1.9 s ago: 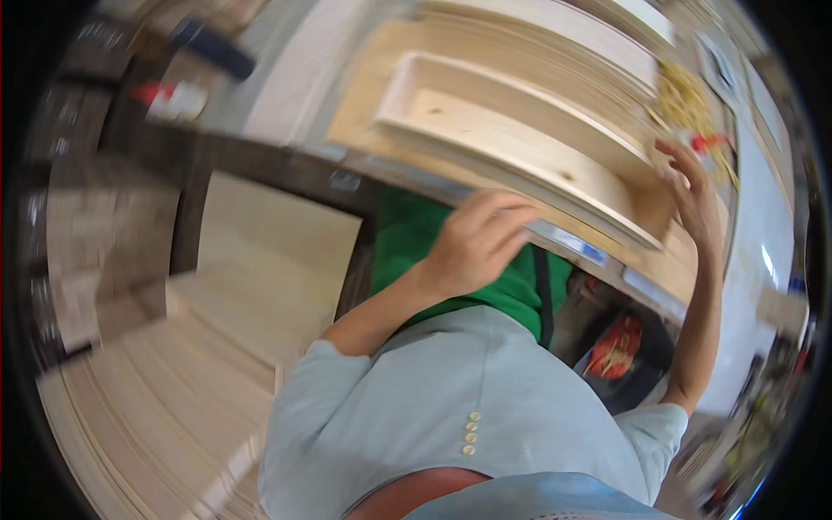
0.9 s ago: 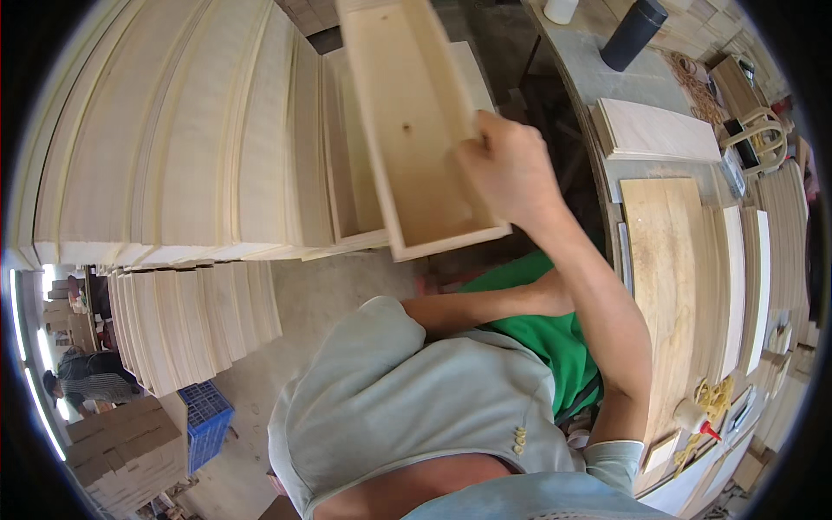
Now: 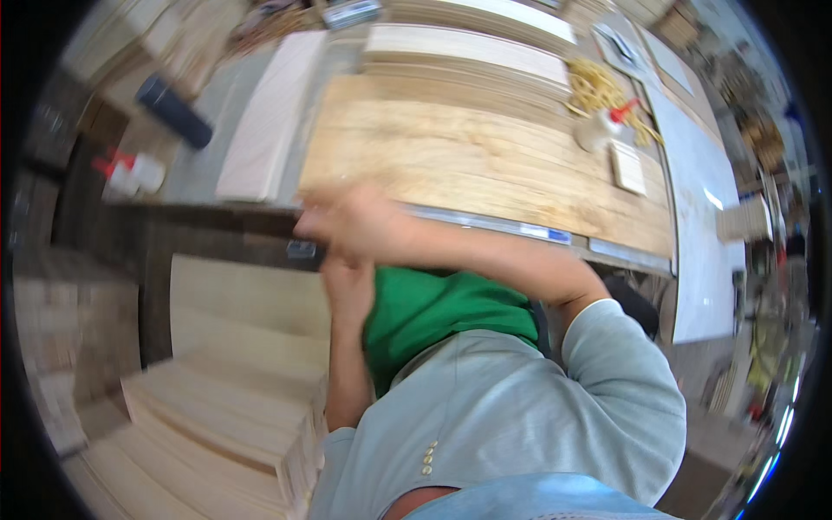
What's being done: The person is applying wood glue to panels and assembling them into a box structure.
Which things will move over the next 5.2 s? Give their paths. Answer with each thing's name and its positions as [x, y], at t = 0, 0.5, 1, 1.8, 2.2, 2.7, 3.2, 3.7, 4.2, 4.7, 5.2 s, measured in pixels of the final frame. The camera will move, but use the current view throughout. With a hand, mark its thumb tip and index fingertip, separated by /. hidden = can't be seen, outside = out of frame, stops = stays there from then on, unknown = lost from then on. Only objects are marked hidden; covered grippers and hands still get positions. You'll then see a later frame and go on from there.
large white glue bottle with red nozzle: [598, 130] [598, 130] [598, 130] [598, 130] [598, 130] [601, 130] [561, 142] [539, 134] [476, 63] [432, 61] [425, 61]
pinkish grooved wooden side panel: [468, 48] [472, 46] [470, 53] [480, 184] [486, 179] [475, 189] [450, 155] stops
left hand: [371, 238]/[368, 224] [383, 45]/[353, 36] [369, 54]/[344, 46] [366, 208]/[350, 149] [373, 210]/[364, 137] [371, 207]/[362, 135] [527, 182]/[512, 132] [542, 142]/[527, 130] [424, 208]/[430, 141] stops
right hand: [317, 227]/[313, 205] [553, 76]/[560, 82] [556, 84]/[569, 83] [557, 240]/[573, 202] [549, 232]/[571, 180] [582, 140]/[605, 134] [553, 173]/[568, 127] [560, 158]/[552, 136] [484, 67]/[481, 50] [431, 60]/[439, 44] [420, 60]/[433, 41]

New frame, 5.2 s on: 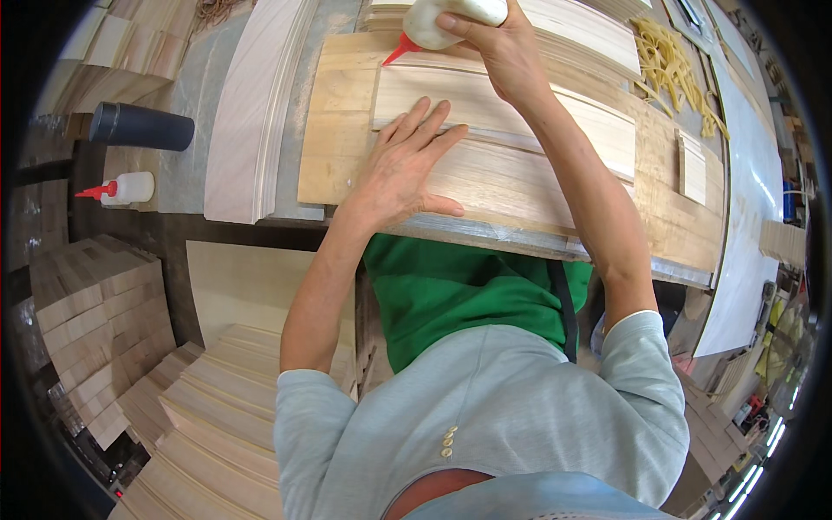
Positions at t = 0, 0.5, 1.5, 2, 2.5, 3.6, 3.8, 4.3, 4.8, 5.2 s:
large white glue bottle with red nozzle: [451, 18] [483, 23] [697, 124] [599, 109] [452, 78] [696, 188] [705, 193] [698, 179] [694, 178] [693, 205]
left hand: [456, 213]/[465, 126] [453, 210]/[463, 126] [435, 209]/[454, 122] [382, 182]/[375, 95] [385, 176]/[374, 90] [367, 180]/[373, 92] [374, 177]/[384, 87] [493, 223]/[527, 137] [491, 223]/[526, 136] [490, 216]/[526, 136]
right hand: [443, 17]/outside [471, 23]/outside [691, 126]/[706, 108] [607, 115]/[608, 81] [438, 93]/[460, 45] [691, 193]/[706, 167] [704, 201]/[712, 179] [698, 177]/[702, 167] [693, 176]/[699, 166] [692, 203]/[699, 192]

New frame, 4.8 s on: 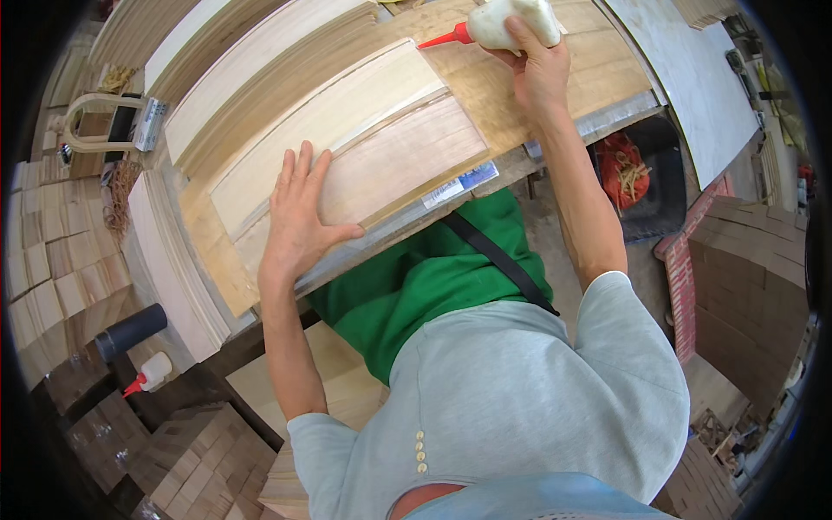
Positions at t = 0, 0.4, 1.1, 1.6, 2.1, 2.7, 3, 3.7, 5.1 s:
large white glue bottle with red nozzle: [511, 22] [534, 46] [576, 102] [601, 104] [203, 189] [210, 233] [196, 207] [188, 144] [443, 8]
thin long plywood sheet: [162, 270] [162, 270] [162, 270] [162, 270] [162, 270] [162, 270] [162, 270] [162, 270] [162, 251]
left hand: [359, 237]/[324, 151] [356, 232]/[325, 151] [355, 227]/[325, 149] [359, 221]/[328, 150] [368, 201]/[339, 142] [369, 196]/[350, 141] [367, 193]/[346, 140] [365, 200]/[348, 143] [190, 278]/[162, 278]
right hand: [512, 19]/[518, 3] [538, 45]/[541, 27] [581, 106]/[588, 82] [605, 109]/[598, 81] [206, 195]/[192, 168] [220, 244]/[198, 217] [202, 216]/[181, 191] [195, 141]/[178, 130] outside

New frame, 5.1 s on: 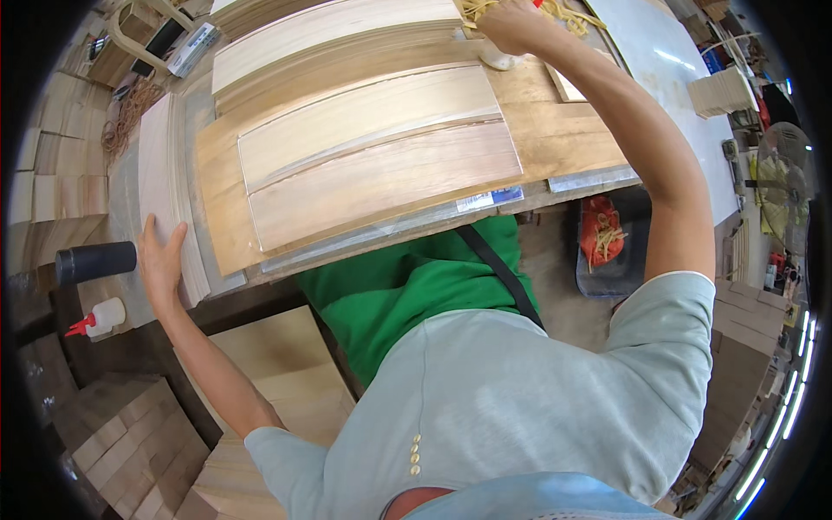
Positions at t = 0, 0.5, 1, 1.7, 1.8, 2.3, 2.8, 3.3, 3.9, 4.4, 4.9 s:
thin long plywood sheet: [159, 188] [133, 173] [385, 164] [366, 135] [361, 138] [395, 126] [394, 127] [392, 128] [394, 128] [396, 127] [404, 125]
small square wooden end piece: [572, 84] [572, 84] [572, 84] [572, 84] [572, 84] [566, 72] [579, 80] [531, 128] [530, 129] [525, 128] [524, 126]
left hand: [179, 227]/[147, 219] [150, 241]/[128, 226] [260, 255]/[268, 210] [230, 192]/[231, 177] [233, 191]/[233, 177] [329, 152]/[335, 128] [330, 147]/[338, 125] stops
right hand: [493, 35]/[491, 35] [461, 91]/[445, 51] [500, 115]/[491, 103] [503, 106]/[500, 99] [503, 105]/[502, 102] [555, 80]/[572, 62] [577, 89]/[599, 77] [540, 146]/[548, 127] [536, 148]/[541, 130] [529, 148]/[538, 142] [532, 143]/[540, 141]

